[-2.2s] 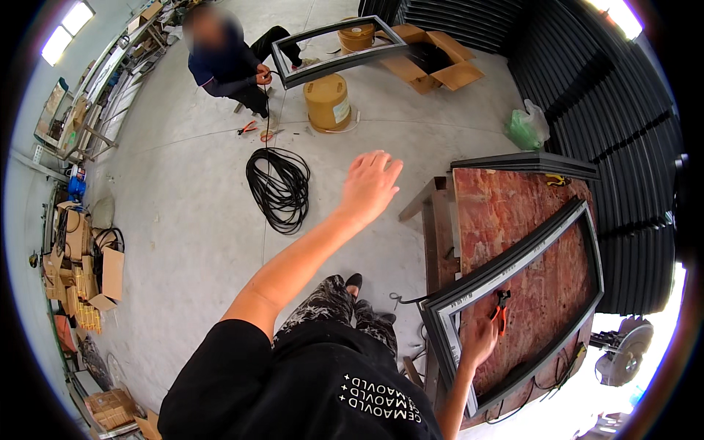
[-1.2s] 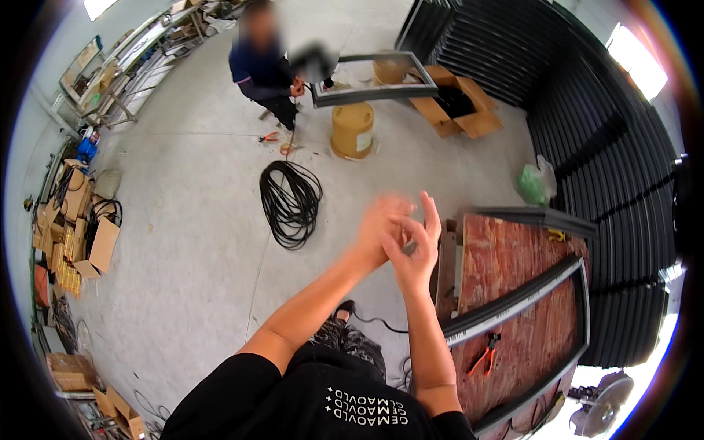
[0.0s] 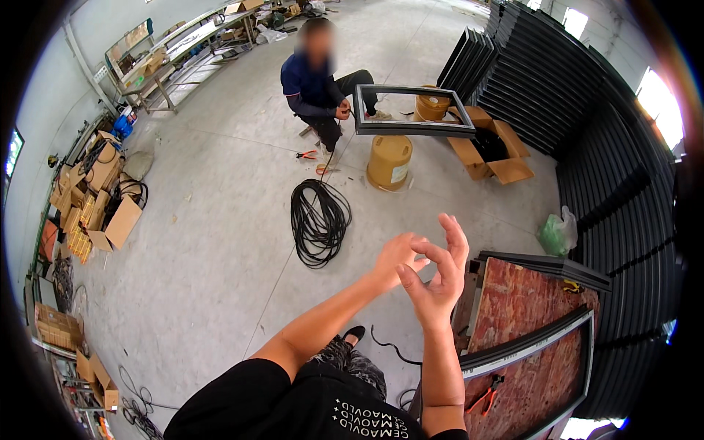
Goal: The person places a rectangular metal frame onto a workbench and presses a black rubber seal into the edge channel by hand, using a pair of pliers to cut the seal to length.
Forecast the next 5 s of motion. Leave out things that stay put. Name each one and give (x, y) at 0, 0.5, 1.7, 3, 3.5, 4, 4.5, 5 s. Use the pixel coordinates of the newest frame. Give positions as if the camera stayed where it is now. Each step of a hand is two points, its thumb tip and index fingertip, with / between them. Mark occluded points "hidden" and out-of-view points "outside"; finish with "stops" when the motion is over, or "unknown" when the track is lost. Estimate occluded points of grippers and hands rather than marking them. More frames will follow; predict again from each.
left hand: (425, 260)/(424, 246) (427, 246)/(431, 231) (427, 265)/(425, 260) (414, 272)/(411, 263) (415, 285)/(413, 274) (413, 291)/(413, 282) (421, 288)/(420, 283) (420, 286)/(417, 281)
right hand: (401, 265)/(416, 247) (394, 267)/(406, 250) (390, 282)/(424, 241) (393, 278)/(413, 245) (387, 288)/(406, 256) (382, 295)/(398, 264) stops

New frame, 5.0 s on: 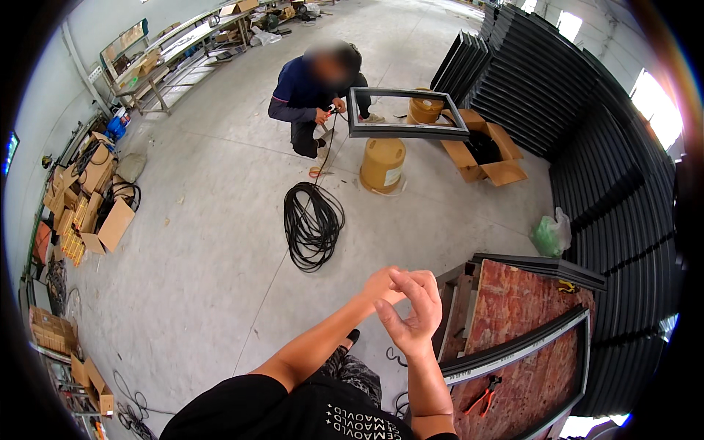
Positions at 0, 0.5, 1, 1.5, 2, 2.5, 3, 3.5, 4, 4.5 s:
dark grey rectangular metal frame: (517, 383) (517, 383) (517, 383) (517, 383) (521, 378) (519, 376) (515, 379) (509, 383) (518, 385) (500, 395)
black rubber seal strip: (396, 359) (396, 359) (396, 359) (396, 359) (396, 359) (396, 359) (396, 359) (396, 359) (396, 359) (434, 366)
left hand: (414, 289)/(411, 283) (413, 293)/(409, 281) (418, 301)/(416, 289) (420, 299)/(416, 291) (449, 291)/(432, 299) (488, 329)/(478, 352) (336, 364)/outside (365, 375)/outside (444, 335)/(438, 341) (402, 365)/(397, 370)
right hand: (377, 299)/(393, 271) (336, 323)/(344, 291) (364, 345)/(368, 337) (458, 382)/(469, 374) (453, 403)/(447, 410) (452, 404)/(446, 411) (452, 405)/(451, 407) (450, 407)/(447, 412) (458, 406)/(461, 406) (470, 399)/(490, 397)

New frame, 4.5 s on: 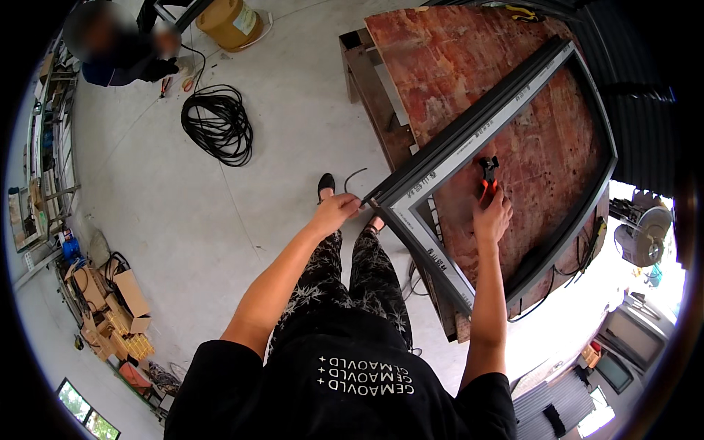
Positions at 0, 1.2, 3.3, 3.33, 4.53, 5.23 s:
orange-handled pliers: (489, 181) (375, 234) (519, 211) stops
black rubber seal strip: (361, 202) (354, 200) (355, 201) (356, 201) (350, 215) (357, 207)
left hand: (357, 202)/(358, 209) (356, 203)/(354, 200) (353, 204)/(351, 206) (354, 205)/(352, 208) (378, 189)/(372, 193) (362, 196)/(356, 182)
right hand: (475, 200)/(501, 187) (370, 250)/(377, 229) (403, 253)/(419, 237) (379, 254)/(394, 237) (355, 226)/(351, 229) (353, 242)/(359, 228)

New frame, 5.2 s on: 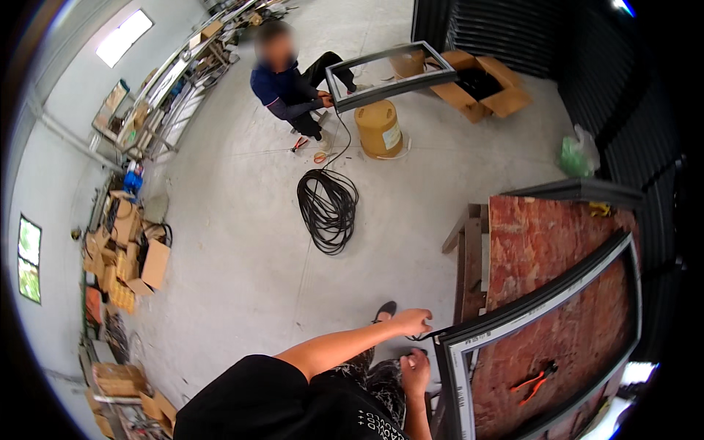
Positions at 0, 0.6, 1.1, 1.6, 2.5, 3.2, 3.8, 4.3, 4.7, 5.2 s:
black rubber seal strip: (420, 337) (360, 354) (360, 354) (360, 354) (360, 354) (378, 342) (378, 348) (375, 347) (389, 342) (385, 343)
left hand: (431, 330)/(430, 318) (416, 226)/(411, 214) (378, 206)/(371, 191) (405, 231)/(400, 217) (419, 277)/(413, 267) (393, 273)/(376, 267) (400, 288)/(388, 285) (386, 301)/(382, 303) (410, 362)/(394, 364) (393, 355)/(381, 353)
right hand: (403, 360)/(413, 352) (372, 318)/(375, 297) (328, 301)/(314, 288) (359, 342)/(358, 332) (388, 326)/(392, 316) (411, 328)/(407, 326) (416, 332)/(413, 332) (416, 339)/(407, 345) (414, 341)/(407, 344) (417, 336)/(412, 339)

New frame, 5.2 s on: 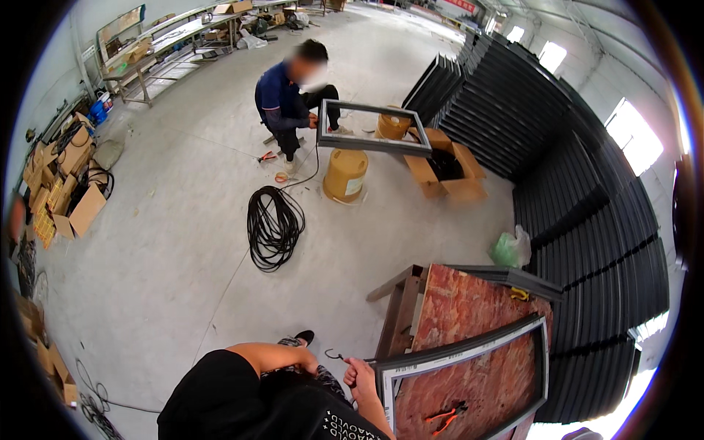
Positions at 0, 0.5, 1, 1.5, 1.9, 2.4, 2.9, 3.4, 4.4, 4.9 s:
dark grey rectangular metal frame: (465, 385) (465, 385) (465, 385) (456, 396) (451, 404) stops
black rubber seal strip: (339, 356) (350, 363) (349, 369) (371, 405) (373, 403) (377, 400) (372, 401) (376, 402) (373, 404) (371, 412)
left hand: (315, 377)/(303, 373) (343, 354)/(338, 351) (360, 363)/(355, 364) (366, 357)/(360, 358) (360, 356)/(359, 361) (358, 355)/(359, 357) (359, 355)/(356, 356) (360, 357)/(358, 360) (361, 356)/(359, 358) (363, 374)/(361, 375)
right hand: (352, 360)/(346, 361) (334, 378)/(336, 379) (324, 372)/(321, 376) (366, 434)/(375, 428) (369, 431)/(374, 428) (386, 425)/(393, 421) (373, 430)/(378, 426) (377, 430)/(385, 426) (370, 432)/(371, 430) (364, 432)/(368, 430)

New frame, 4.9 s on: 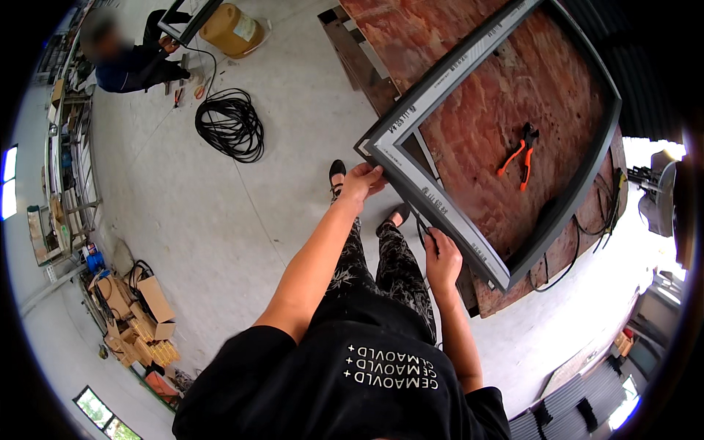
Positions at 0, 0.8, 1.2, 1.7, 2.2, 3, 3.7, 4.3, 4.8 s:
dark grey rectangular metal frame: (502, 137) (499, 140) (499, 144) (497, 145) (465, 97) (469, 94) stops
black rubber seal strip: (411, 209) (447, 242) (452, 250) (454, 261) (380, 192) (407, 219) (410, 225) (416, 233) (418, 242)
left hand: (378, 165)/(379, 168) (394, 181)/(393, 184) (407, 193)/(405, 197) (421, 205)/(423, 211) (352, 118)/(355, 123) (364, 135)/(369, 141) (378, 157)/(381, 161) (391, 183)/(394, 186) (402, 203)/(403, 203)
right hand: (430, 239)/(432, 231) (493, 299)/(496, 294) (494, 301)/(497, 298) (505, 274)/(511, 258) (436, 232)/(440, 212) (432, 269)/(435, 262) (431, 265)/(431, 259) stops

